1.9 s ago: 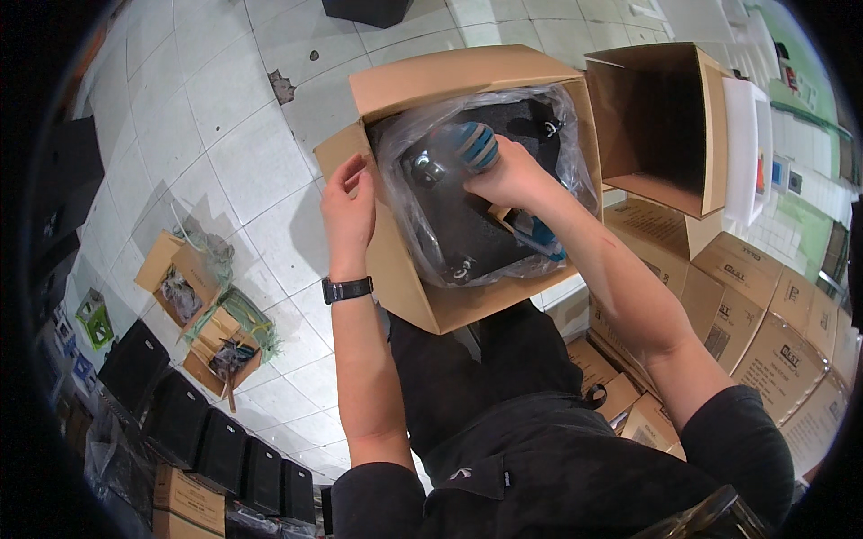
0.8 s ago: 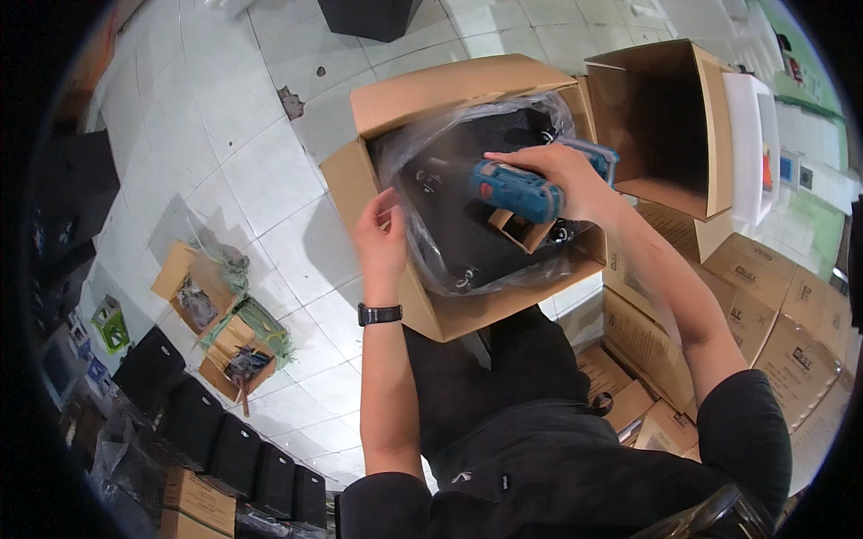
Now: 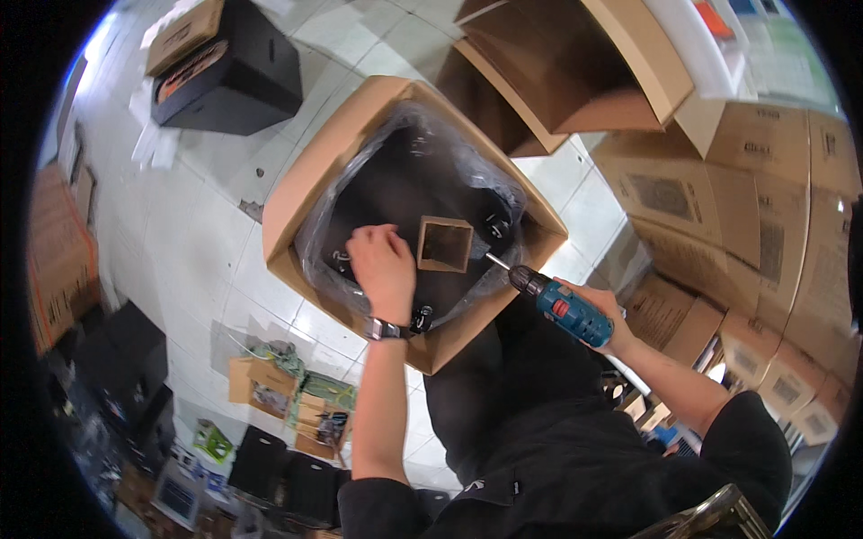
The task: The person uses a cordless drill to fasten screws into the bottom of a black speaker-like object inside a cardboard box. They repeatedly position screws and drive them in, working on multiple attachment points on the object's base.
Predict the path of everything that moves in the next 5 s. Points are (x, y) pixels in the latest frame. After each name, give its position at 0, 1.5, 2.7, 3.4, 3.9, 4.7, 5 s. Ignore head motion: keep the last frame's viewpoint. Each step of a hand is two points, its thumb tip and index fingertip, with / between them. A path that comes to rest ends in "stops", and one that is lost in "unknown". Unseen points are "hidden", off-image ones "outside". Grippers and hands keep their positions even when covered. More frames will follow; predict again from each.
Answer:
blue cordless drill: (572, 311) (547, 330) (531, 320) (554, 312) (566, 307) (485, 343) (422, 321)
left hand: (396, 240)/(391, 237) (437, 270)/(433, 271) (444, 274)/(446, 264) (447, 260)/(441, 263) (443, 205)/(435, 200) (385, 317)/(387, 310) (352, 290)/(352, 283)
right hand: (560, 321)/(554, 279) (540, 345)/(537, 297) (527, 332)/(524, 292) (550, 326)/(547, 285) (556, 316)/(555, 277) (491, 360)/(454, 317) (438, 334)/(390, 293)

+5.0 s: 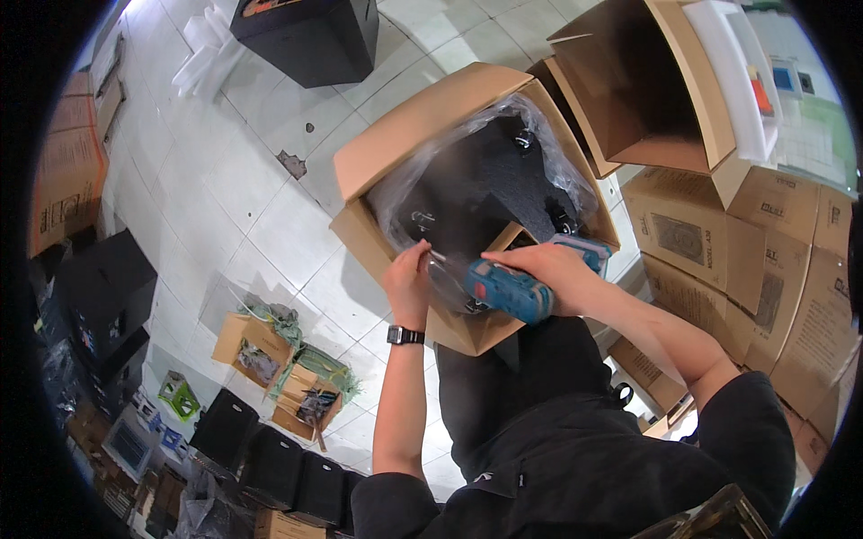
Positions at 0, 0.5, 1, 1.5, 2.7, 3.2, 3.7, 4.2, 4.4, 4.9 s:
blue cordless drill: (508, 290) (446, 227) (449, 220) (448, 216) (450, 204) (441, 205) (438, 199) (439, 200) (441, 201) (447, 202)
left hand: (425, 251)/(427, 244) (411, 217)/(409, 208) (415, 217)/(410, 208) (416, 215)/(410, 208) (426, 213)/(413, 208) (422, 213)/(412, 202) (378, 214)/(370, 194) (386, 206)/(360, 183) stops
right hand: (518, 306)/(485, 256) (454, 251)/(450, 225) (454, 244)/(451, 223) (450, 244)/(447, 219) (443, 241)/(444, 218) (434, 239)/(434, 208) (432, 235)/(431, 208) (435, 236)/(436, 210) (437, 238)/(435, 210) (443, 238)/(441, 216)

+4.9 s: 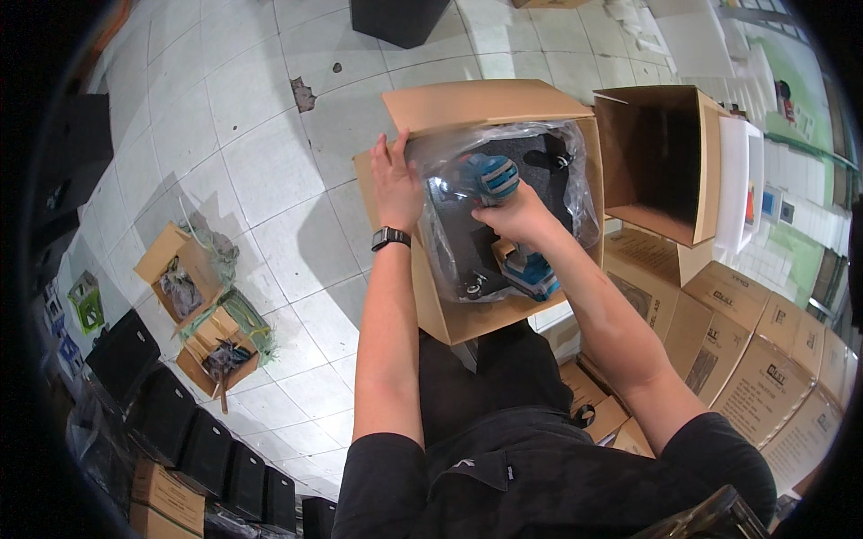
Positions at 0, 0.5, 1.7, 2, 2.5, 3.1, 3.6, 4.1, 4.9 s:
blue cordless drill: (491, 181) (494, 177) (461, 198) (465, 194) (463, 180) (479, 230) (605, 326) (626, 376) (590, 401)
left hand: (412, 165)/(404, 129) (411, 165)/(404, 129) (410, 163)/(405, 128) (413, 164)/(405, 129) (409, 169)/(395, 135) (520, 265)/(517, 261) (507, 257)/(505, 254) (542, 235)/(544, 234) (458, 281)/(470, 275)
right hand: (475, 212)/(476, 192) (475, 209)/(480, 201) (491, 197)/(473, 185) (493, 199)/(472, 184) (485, 204)/(471, 183) (498, 235)/(469, 188) (590, 337)/(606, 286) (603, 391)/(637, 338) (579, 407)/(598, 366)

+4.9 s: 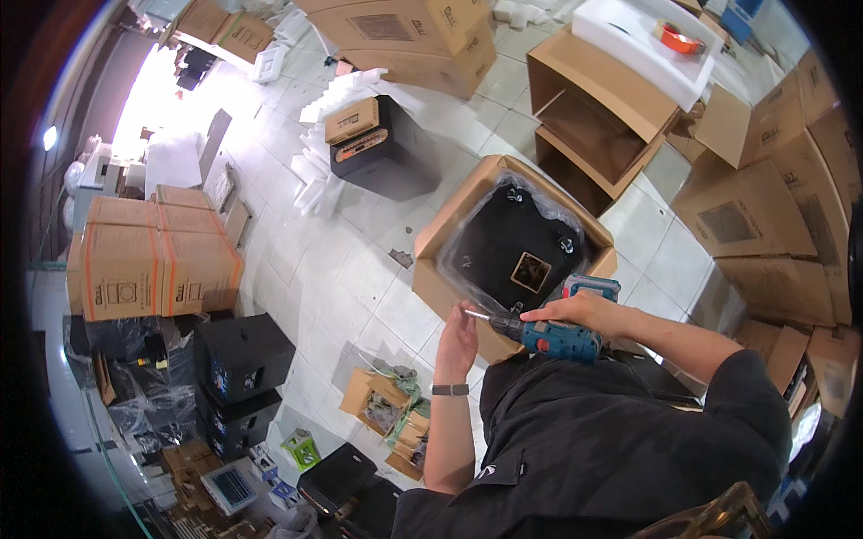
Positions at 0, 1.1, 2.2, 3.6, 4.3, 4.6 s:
blue cordless drill: (557, 338) (495, 292) (491, 276) (491, 274) (479, 290) (486, 282)
left hand: (451, 307)/(462, 301) (453, 367)/(454, 366) (457, 366)/(459, 367) (490, 277)/(488, 276) (490, 274)/(490, 274) (481, 282)/(487, 277)
right hand: (562, 348)/(522, 309) (497, 309)/(484, 270) (493, 290)/(484, 259) (478, 285)/(485, 265) (482, 306)/(476, 270) (486, 301)/(480, 264)

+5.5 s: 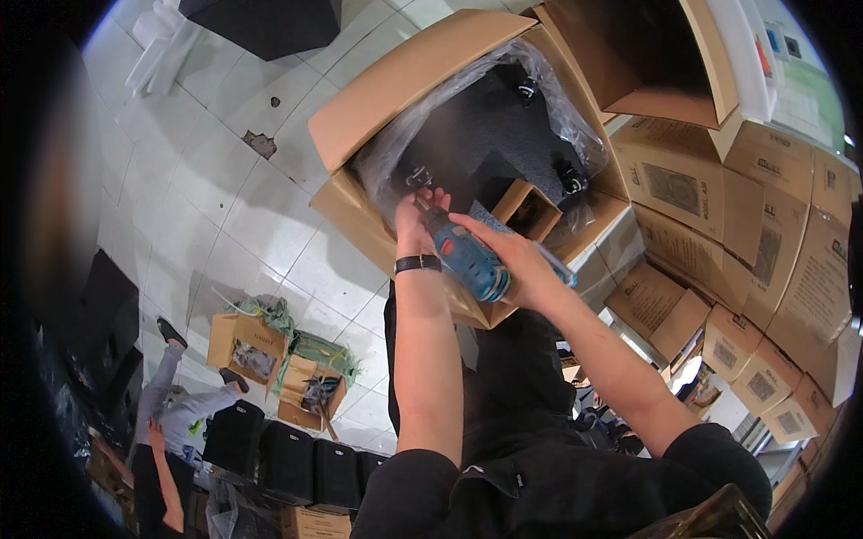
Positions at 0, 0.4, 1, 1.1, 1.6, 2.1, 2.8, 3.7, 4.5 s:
blue cordless drill: (469, 260) (487, 245) (491, 286) (491, 285) (479, 278) (470, 262) (459, 235) (478, 223) (473, 210)
left hand: (413, 190)/(424, 189) (414, 188)/(425, 191) (421, 207)/(430, 204) (422, 206)/(430, 203) (419, 204)/(422, 201) (412, 198)/(421, 195) (421, 191)/(429, 188) (428, 209)/(441, 203) (376, 193)/(344, 182)
right hand: (479, 284)/(456, 216) (483, 272)/(472, 200) (488, 308)/(476, 238) (485, 303)/(476, 234) (479, 304)/(466, 229) (470, 291)/(458, 213) (458, 263)/(451, 194) (473, 253)/(456, 188) (466, 240)/(450, 182)

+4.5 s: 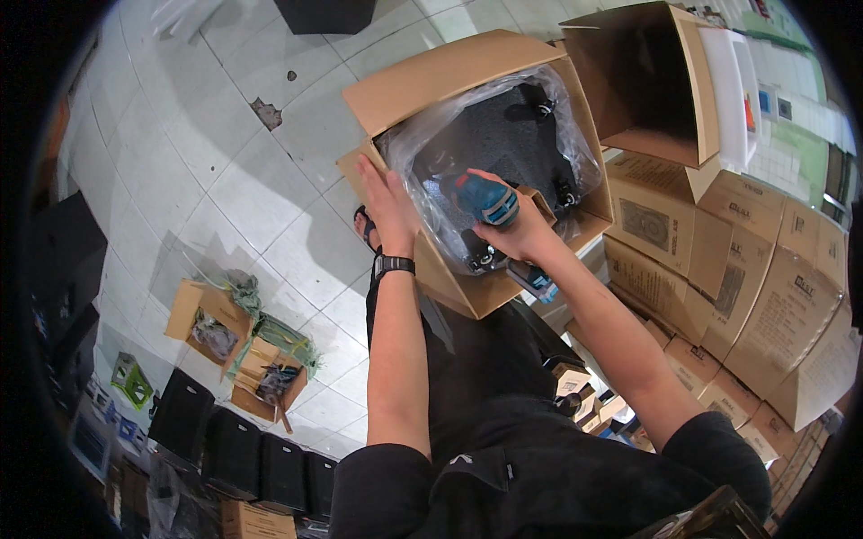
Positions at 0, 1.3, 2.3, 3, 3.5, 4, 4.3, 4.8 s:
blue cordless drill: (487, 199) (481, 194) (478, 193) (571, 250) (581, 304) (578, 308) (558, 285) (542, 283)
right hand: (476, 226)/(469, 171) (462, 221)/(468, 209) (466, 224)/(465, 177) (553, 273)/(561, 215) (571, 315)/(586, 272) (568, 320)/(582, 271) (548, 303)/(559, 247) (531, 302)/(541, 243)

